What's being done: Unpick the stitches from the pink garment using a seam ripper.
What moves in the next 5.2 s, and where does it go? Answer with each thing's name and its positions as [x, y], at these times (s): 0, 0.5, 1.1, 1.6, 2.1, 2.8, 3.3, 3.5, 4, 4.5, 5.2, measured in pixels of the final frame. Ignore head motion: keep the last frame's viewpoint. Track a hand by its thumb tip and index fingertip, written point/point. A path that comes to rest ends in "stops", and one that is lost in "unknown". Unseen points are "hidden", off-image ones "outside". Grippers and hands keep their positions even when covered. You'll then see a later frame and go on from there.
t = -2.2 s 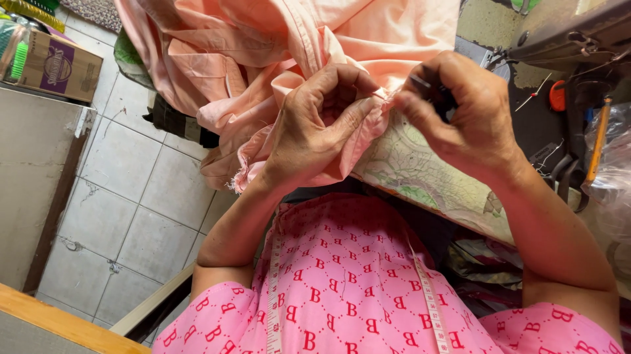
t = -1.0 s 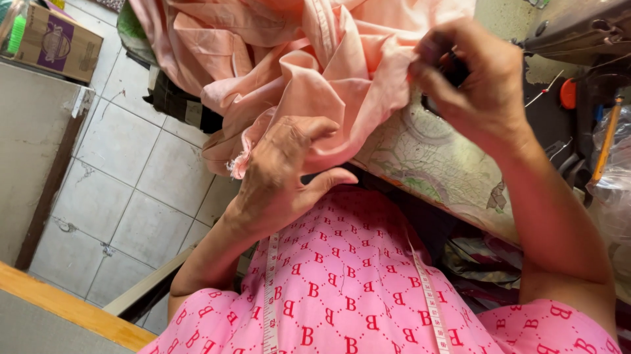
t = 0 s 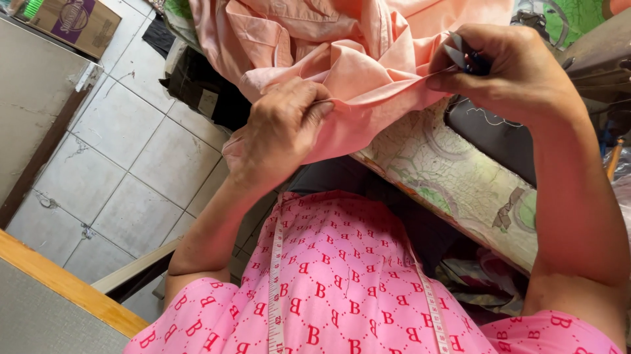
peach-pink garment: [350, 64] [351, 62] [349, 63] [345, 75] [342, 79] [346, 73] [350, 71] [345, 70] [358, 63] [367, 63] [355, 66]
dark-handled thread snips (seam ripper): [465, 59] [453, 80] [454, 64] [468, 47] [487, 26] [489, 24] [495, 53] [497, 45] [514, 19] [518, 37] [392, 99]
left hand: [331, 102]/[326, 104] [381, 100]/[383, 106] [370, 113]/[374, 112] [309, 126]/[308, 122] [297, 143]/[287, 134] [295, 90]/[306, 90] [295, 118]/[299, 115] [291, 108]/[295, 102] [336, 72]/[314, 74] [346, 106]/[345, 75] [351, 114]/[342, 98]
right hand: [430, 85]/[445, 77] [427, 91]/[421, 79] [420, 99]/[421, 92] [435, 74]/[436, 69] [442, 53]/[457, 44] [450, 44]/[462, 41] [448, 72]/[451, 51] [459, 64]/[467, 57] [476, 33]/[486, 33] [475, 53]/[487, 46] [391, 101]/[392, 85]

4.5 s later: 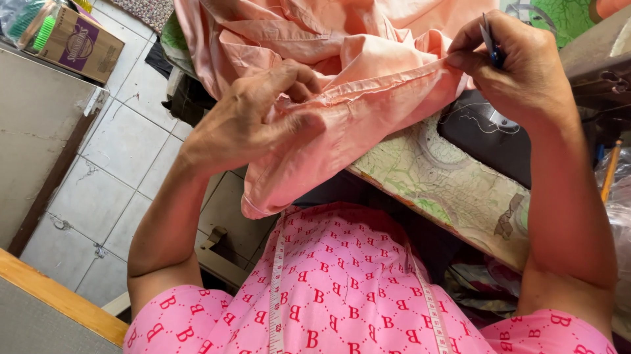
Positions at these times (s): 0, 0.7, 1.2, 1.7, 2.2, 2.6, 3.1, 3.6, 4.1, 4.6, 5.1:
peach-pink garment: [345, 79] [332, 83] [332, 90] [340, 91] [343, 88] [338, 79] [348, 73] [349, 72] [358, 77] [358, 87] [351, 90]
dark-handled thread snips (seam ripper): [491, 44] [372, 111] [428, 105] [435, 98] [434, 128] [430, 120] [434, 114] [446, 103] [451, 102] [465, 103] [479, 89]
left hand: [322, 123]/[322, 93] [329, 130]/[319, 115] [329, 118]/[331, 101] [341, 124]/[344, 101] [333, 139]/[317, 137] [364, 142]/[365, 129] [384, 123]/[352, 120] [348, 120]/[349, 125] [364, 127]/[340, 124] [359, 131]/[352, 116] [317, 125]/[337, 131]
right hand: [452, 60]/[462, 54] [371, 113]/[371, 98] [387, 108]/[389, 103] [402, 113]/[404, 99] [430, 118]/[399, 113] [417, 113]/[401, 108] [417, 103]/[407, 100] [406, 109]/[415, 99] [407, 109]/[421, 101] [422, 112]/[428, 99] [438, 98]/[451, 93]

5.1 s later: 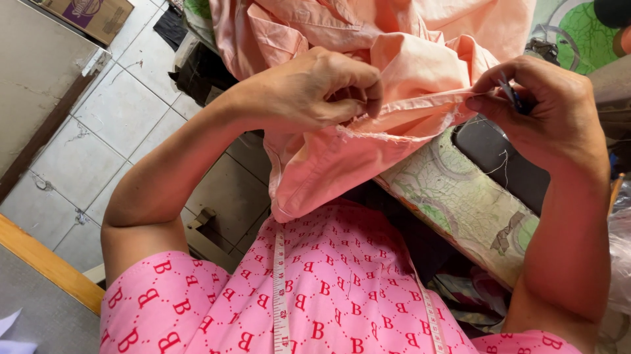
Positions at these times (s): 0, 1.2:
left hand: [347, 107]/[368, 116] [349, 143]/[335, 143]
right hand: [468, 98]/[483, 95] [479, 106]/[476, 108]

